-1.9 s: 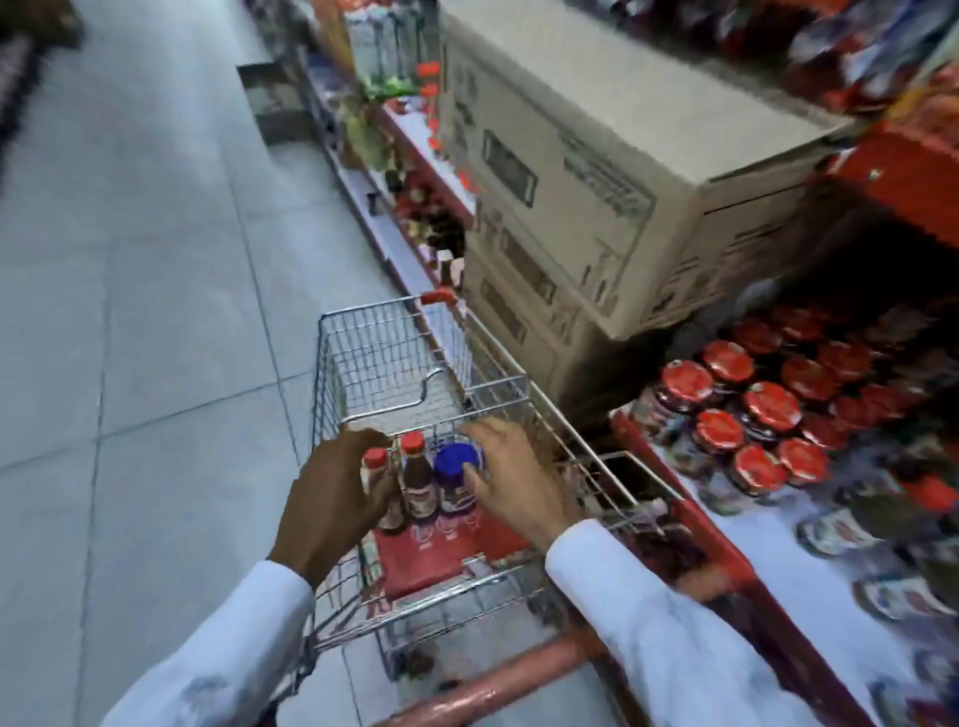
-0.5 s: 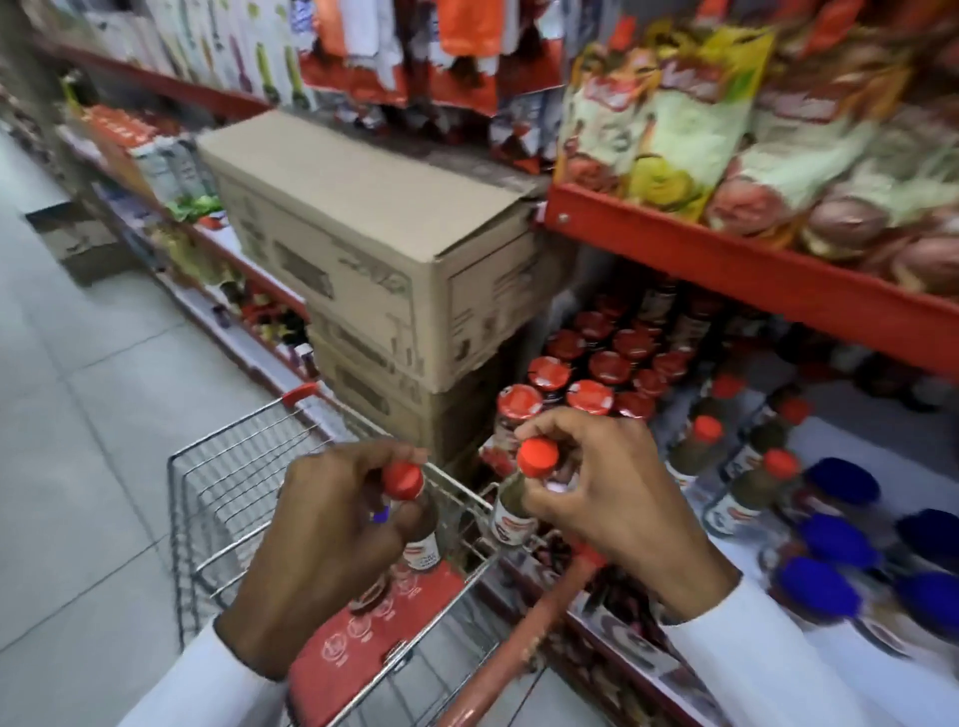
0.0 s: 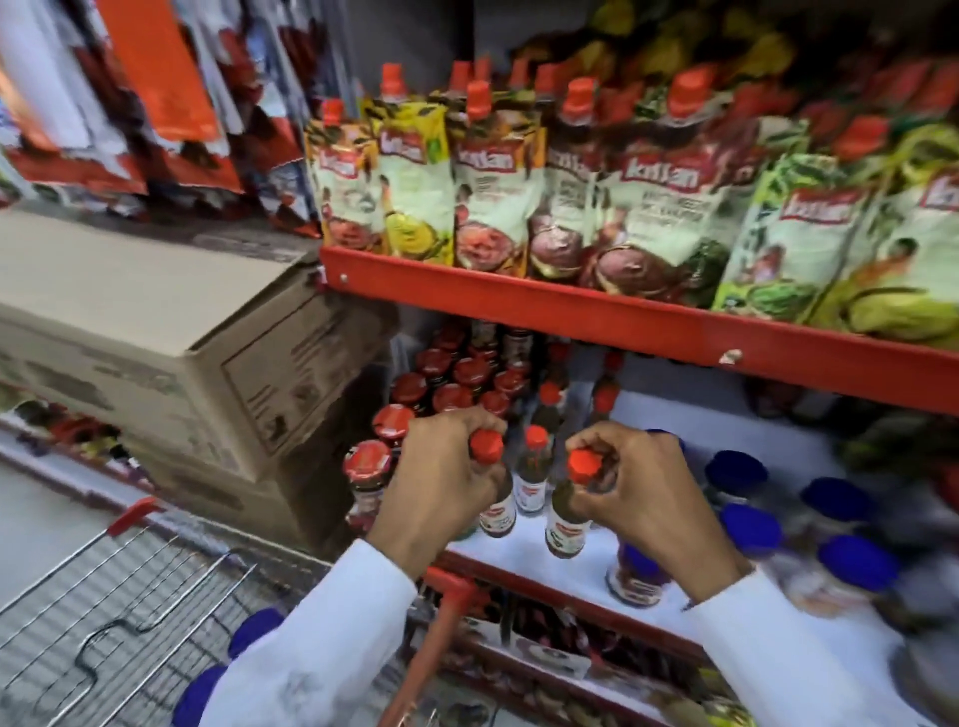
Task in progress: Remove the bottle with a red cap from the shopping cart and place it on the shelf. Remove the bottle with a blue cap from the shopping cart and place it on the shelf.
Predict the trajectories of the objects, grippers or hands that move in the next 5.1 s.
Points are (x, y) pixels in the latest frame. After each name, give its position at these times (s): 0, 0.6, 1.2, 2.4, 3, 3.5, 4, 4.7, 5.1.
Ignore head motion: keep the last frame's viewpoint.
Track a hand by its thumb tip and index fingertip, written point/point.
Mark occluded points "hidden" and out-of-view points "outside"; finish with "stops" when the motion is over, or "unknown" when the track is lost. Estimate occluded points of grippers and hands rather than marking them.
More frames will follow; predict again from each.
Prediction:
small sauce bottle with red cap: (493, 484) (515, 507) stops
small sauce bottle with red cap: (572, 504) (586, 522) stops
dark jar with blue cap: (207, 701) hidden hidden (189, 726) (232, 712) (190, 712) (523, 613) (802, 592) (785, 602)
orange-labelled jar with blue cap: (261, 639) (261, 639) (261, 639) (234, 667) (254, 668) (279, 601) (671, 582) (908, 608) (866, 617)
left hand: (497, 473)/(509, 432) (523, 487)/(532, 460) (546, 475)/(524, 465) outside/(153, 694) (233, 717)/(211, 682) outside/(189, 669) (536, 655)/(545, 562) (810, 603)/(808, 563) (780, 607)/(786, 567)
right hand: (583, 497)/(568, 453) (585, 507)/(584, 484) (568, 498)/(590, 491) (255, 665)/(230, 633) (253, 673)/(237, 638) (287, 633)/(272, 571) (686, 617)/(648, 529) (927, 632)/(906, 594) (889, 632)/(866, 599)

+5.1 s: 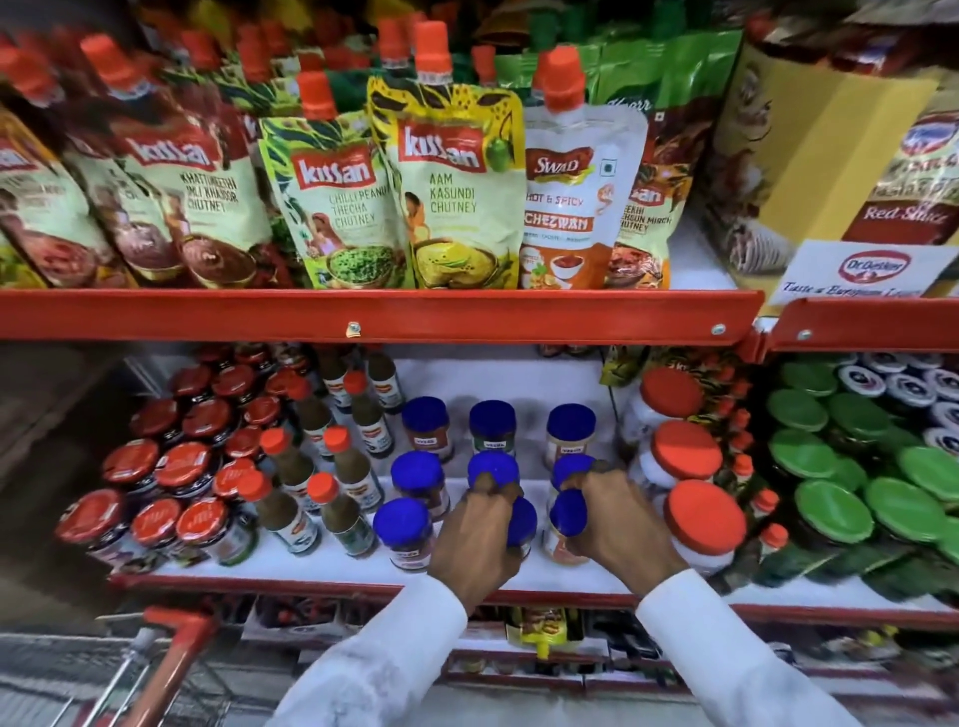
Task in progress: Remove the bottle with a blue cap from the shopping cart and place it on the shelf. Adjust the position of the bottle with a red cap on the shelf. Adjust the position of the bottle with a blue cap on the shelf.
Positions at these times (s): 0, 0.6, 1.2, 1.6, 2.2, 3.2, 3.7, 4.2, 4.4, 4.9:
orange-labelled jar with blue cap: (568, 526) (580, 530) (591, 535) stops
left hand: (506, 539)/(513, 500) (460, 525)/(467, 463) (235, 510)/(245, 465) (256, 498)/(254, 476) (251, 517)/(262, 475) (244, 517)/(258, 472) (253, 512)/(263, 466) (253, 504)/(261, 468) (288, 492)/(296, 463) (463, 531)/(469, 498)
right hand: (583, 534)/(569, 510) (536, 525)/(529, 478) (306, 510)/(303, 469) (302, 498)/(311, 492) (312, 520)/(305, 483) (312, 514)/(305, 476) (312, 520)/(305, 479) (303, 523)/(300, 470) (377, 525)/(367, 475) (527, 534)/(518, 482)

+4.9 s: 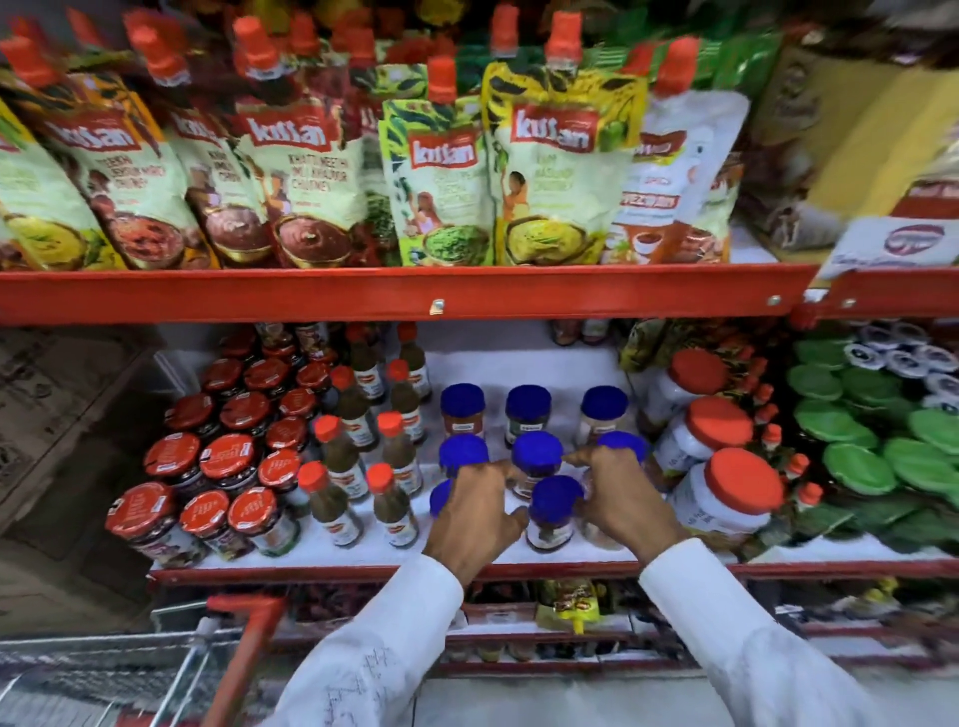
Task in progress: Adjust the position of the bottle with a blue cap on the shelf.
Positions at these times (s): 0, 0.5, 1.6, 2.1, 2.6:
left hand: (524, 503)/(525, 473) (526, 520)/(547, 480) (560, 492)/(565, 461) (613, 511)/(627, 489) (627, 522)/(629, 479)
right hand: (580, 505)/(565, 458) (573, 516)/(560, 494) (641, 507)/(625, 470) (659, 522)/(632, 481) (668, 520)/(638, 479)

